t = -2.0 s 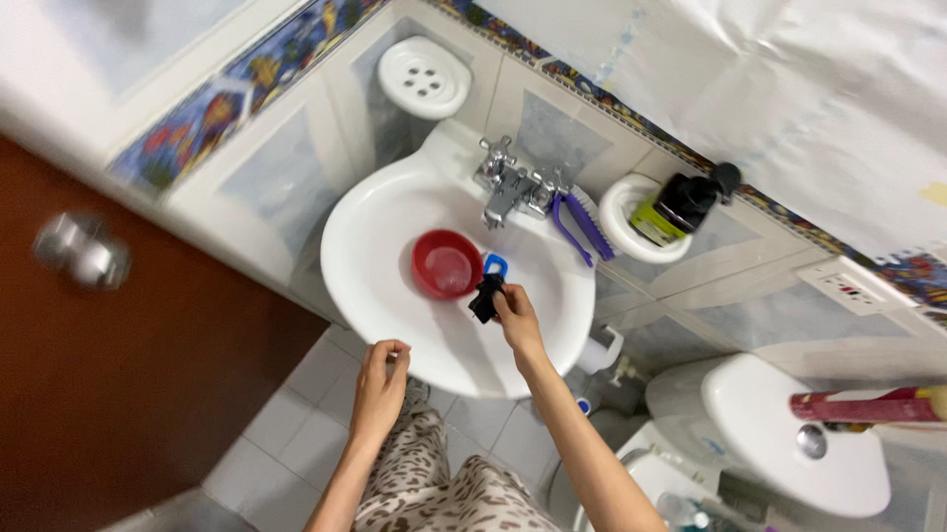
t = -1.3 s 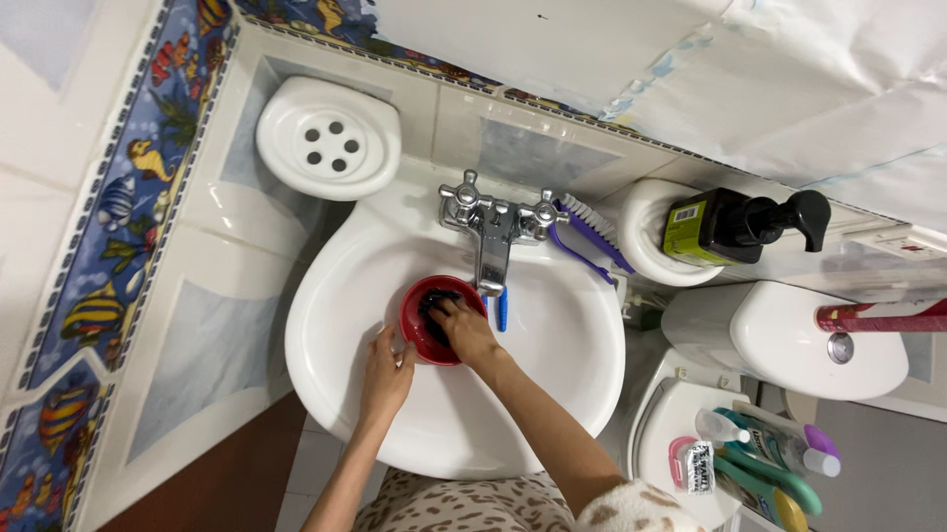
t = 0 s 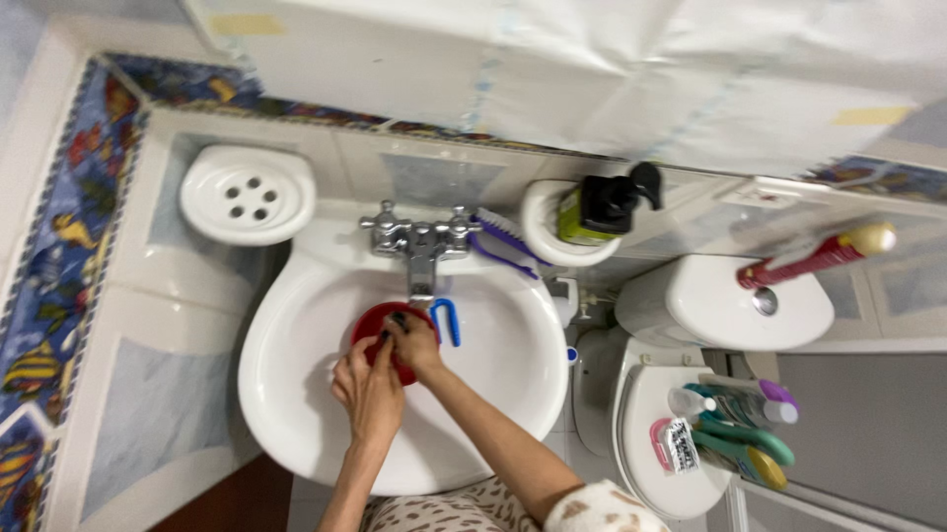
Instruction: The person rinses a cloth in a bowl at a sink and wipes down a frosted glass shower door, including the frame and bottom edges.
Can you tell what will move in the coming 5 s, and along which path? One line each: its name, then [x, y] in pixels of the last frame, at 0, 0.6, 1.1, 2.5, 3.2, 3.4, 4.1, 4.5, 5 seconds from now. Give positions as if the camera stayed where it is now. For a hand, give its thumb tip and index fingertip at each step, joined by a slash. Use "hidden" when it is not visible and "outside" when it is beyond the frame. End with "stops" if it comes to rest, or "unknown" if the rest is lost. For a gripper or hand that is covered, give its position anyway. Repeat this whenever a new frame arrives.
black striped cloth: [394, 328] [396, 327] [406, 342] outside outside outside outside outside outside
frosted sliding shower door with towel bar: [873, 421] [873, 421] [873, 421] [873, 421] [873, 421] [873, 421] outside outside outside
left hand: [392, 374]/[389, 346] [391, 376]/[391, 351] [399, 356]/[382, 345] outside outside outside outside outside outside
right hand: [386, 318]/[390, 317] [388, 320]/[394, 332] [419, 315]/[401, 319] outside outside outside outside outside outside

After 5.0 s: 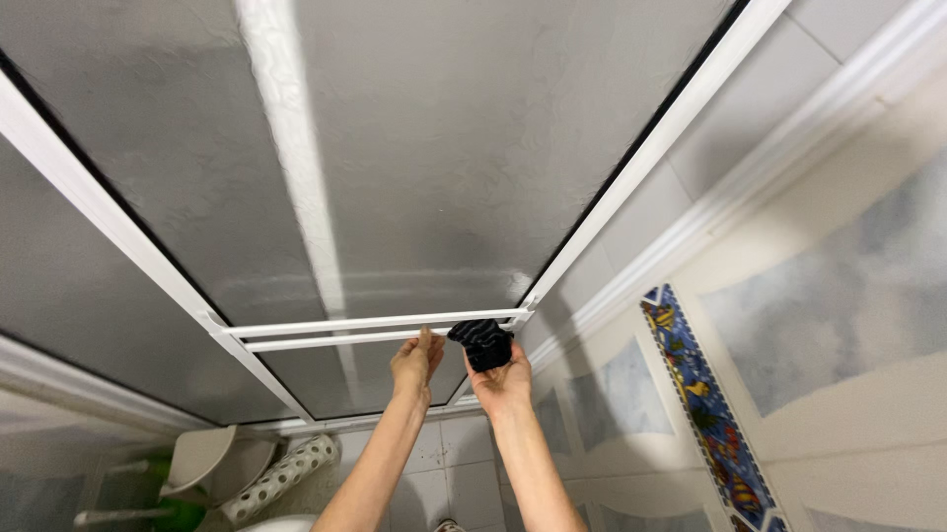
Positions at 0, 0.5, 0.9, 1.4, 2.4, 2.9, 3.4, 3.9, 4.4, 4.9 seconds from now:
black striped cloth: [482, 343] [518, 338] [521, 331] [511, 380] [116, 196] outside outside outside outside outside
frosted sliding shower door with towel bar: [392, 236] [427, 237] [435, 235] [173, 86] stops
left hand: [424, 329]/[432, 338] [470, 328]/[476, 334] [474, 324]/[480, 329] [472, 369]/[486, 381] outside outside outside outside outside outside
right hand: [510, 342]/[491, 331] [544, 339]/[529, 328] [547, 332]/[531, 321] [531, 388]/[518, 373] [95, 228]/[108, 169] outside outside outside outside outside

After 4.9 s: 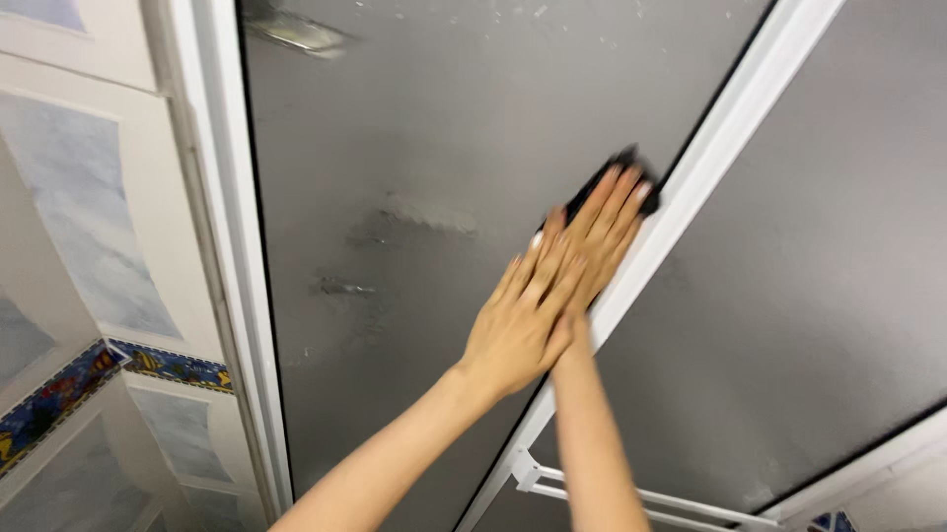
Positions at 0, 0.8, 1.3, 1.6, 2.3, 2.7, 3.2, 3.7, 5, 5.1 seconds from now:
black striped cloth: [614, 189] [605, 241] [469, 198] [340, 263] [427, 293] [362, 366] [320, 228] [389, 379] [354, 321] [352, 377]
left hand: [568, 320]/[577, 259] [564, 349]/[564, 291] [469, 324]/[446, 268] [398, 335]/[355, 304] [446, 390]/[421, 341] [416, 402]/[380, 386] [350, 318]/[295, 281] [432, 420]/[404, 400] [418, 397]/[364, 371] [410, 428]/[370, 413]
right hand: [556, 211]/[610, 179] [544, 262]/[597, 238] [454, 262]/[493, 226] [375, 309]/[372, 267] [395, 335]/[390, 299] [385, 374]/[347, 375] [304, 287]/[275, 253] [415, 405]/[385, 398] [365, 354]/[350, 319] [372, 402]/[348, 373]

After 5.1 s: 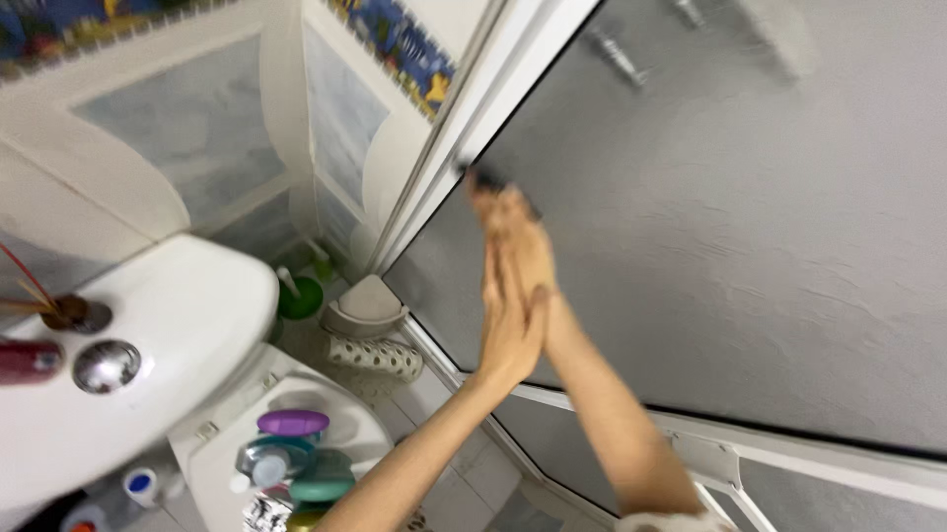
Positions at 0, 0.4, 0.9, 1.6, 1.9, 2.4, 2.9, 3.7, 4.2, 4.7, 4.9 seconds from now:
black striped cloth: [493, 186] [546, 230] [491, 215] [502, 203] [499, 202] [692, 161] [754, 280] [549, 238] [575, 219] [528, 81] [492, 138]
left hand: [541, 286]/[499, 241] [575, 356]/[535, 296] [532, 301]/[480, 249] [528, 304]/[481, 255] [525, 303]/[480, 256] [645, 391]/[641, 317] [661, 426]/[651, 368] [536, 370]/[562, 332] [475, 307]/[475, 260] [443, 273]/[435, 233] [437, 273]/[435, 249]
right hand: [498, 226]/[493, 179] [488, 279]/[487, 225] [492, 245]/[477, 209] [492, 257]/[477, 207] [488, 253]/[475, 206] [589, 267]/[597, 224] [688, 305]/[709, 275] [540, 273]/[530, 245] [571, 221]/[554, 191] [521, 95]/[506, 53] [490, 155]/[475, 121]

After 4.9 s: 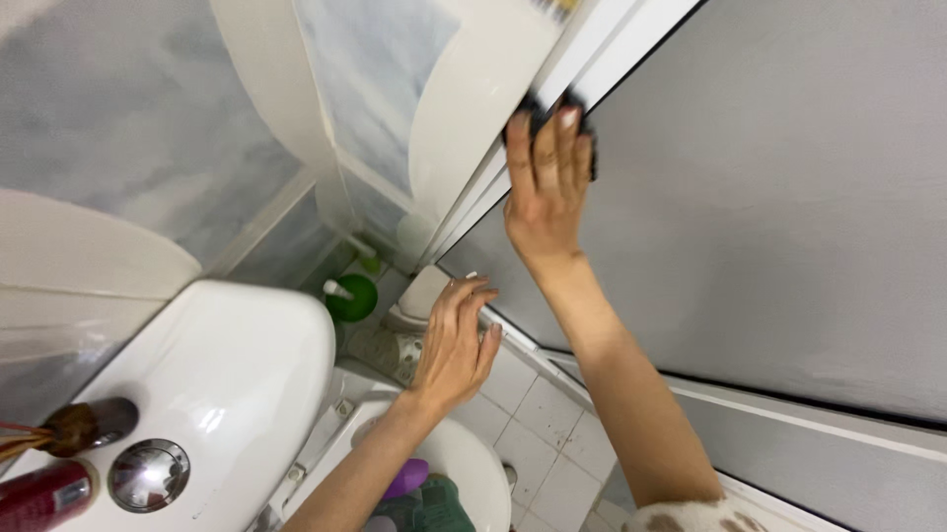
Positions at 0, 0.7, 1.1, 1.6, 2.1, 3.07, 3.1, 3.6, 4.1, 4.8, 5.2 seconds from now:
black striped cloth: [550, 133] [472, 244] [465, 255] [458, 277] [454, 257] [458, 289] [460, 289] [457, 289] [530, 347] [558, 360] [546, 381]
beige plastic corner shelf: [422, 300] [442, 308] [462, 320] [457, 347] [453, 355] [445, 351] [445, 349] [449, 344] [466, 351] stops
left hand: [496, 326]/[490, 295] [449, 348]/[469, 290] [437, 343]/[473, 310] [446, 370]/[481, 341] [451, 401]/[478, 342] [463, 411]/[483, 350] [463, 411]/[482, 349] [461, 406]/[481, 346] [455, 417]/[478, 358] [452, 408]/[467, 351] [447, 383]/[458, 347]
right hand: [548, 156]/[526, 113] [470, 268]/[451, 243] [488, 286]/[453, 269] [476, 298]/[448, 285] [453, 279]/[438, 271] [469, 311]/[453, 295] [471, 314]/[455, 297] [453, 316]/[449, 291] [524, 369]/[520, 350] [566, 384]/[553, 362] [554, 387]/[554, 371]

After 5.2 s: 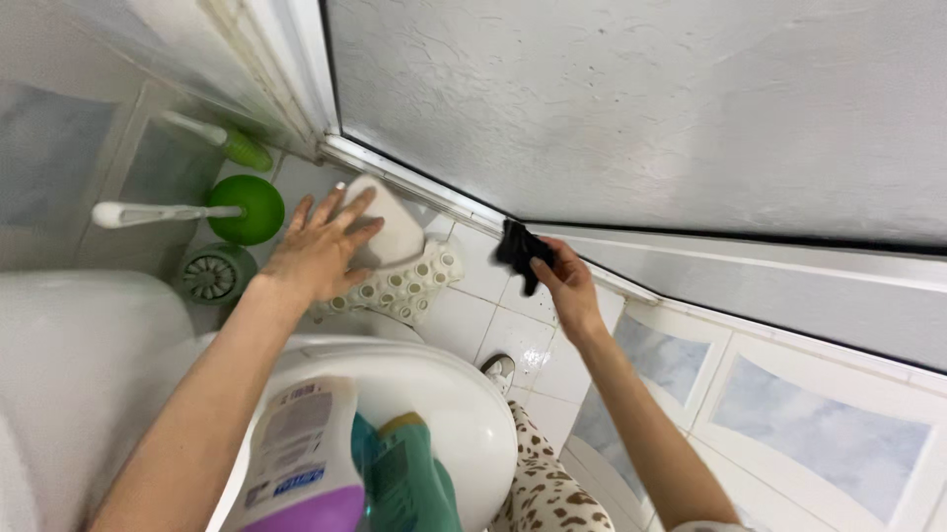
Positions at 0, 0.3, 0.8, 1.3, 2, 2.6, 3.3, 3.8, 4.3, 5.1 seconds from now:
black striped cloth: [522, 254] [490, 284] [458, 318] [803, 382] [385, 3] [444, 112] [589, 207] [499, 132] [566, 226] [383, 106]
beige plastic corner shelf: [377, 226] [280, 258] [280, 258] [280, 258] [280, 258] [280, 258] [280, 258] [280, 258] [280, 258] [223, 238]
left hand: [374, 276]/[384, 220] [452, 265]/[425, 237] [474, 389]/[509, 367] [563, 473]/[600, 416] [420, 238]/[412, 203] [431, 246]/[393, 194] [468, 311]/[475, 249] [446, 294]/[465, 250] [390, 280]/[410, 238] [367, 270]/[422, 240]
right hand: [533, 262]/[533, 239] [529, 275]/[506, 251] [547, 325]/[487, 308] [819, 414]/[833, 360] [419, 69]/[304, 12] [468, 173]/[422, 132] [599, 272]/[567, 223] [504, 190]/[447, 152] [588, 273]/[555, 233] [460, 147]/[399, 129]

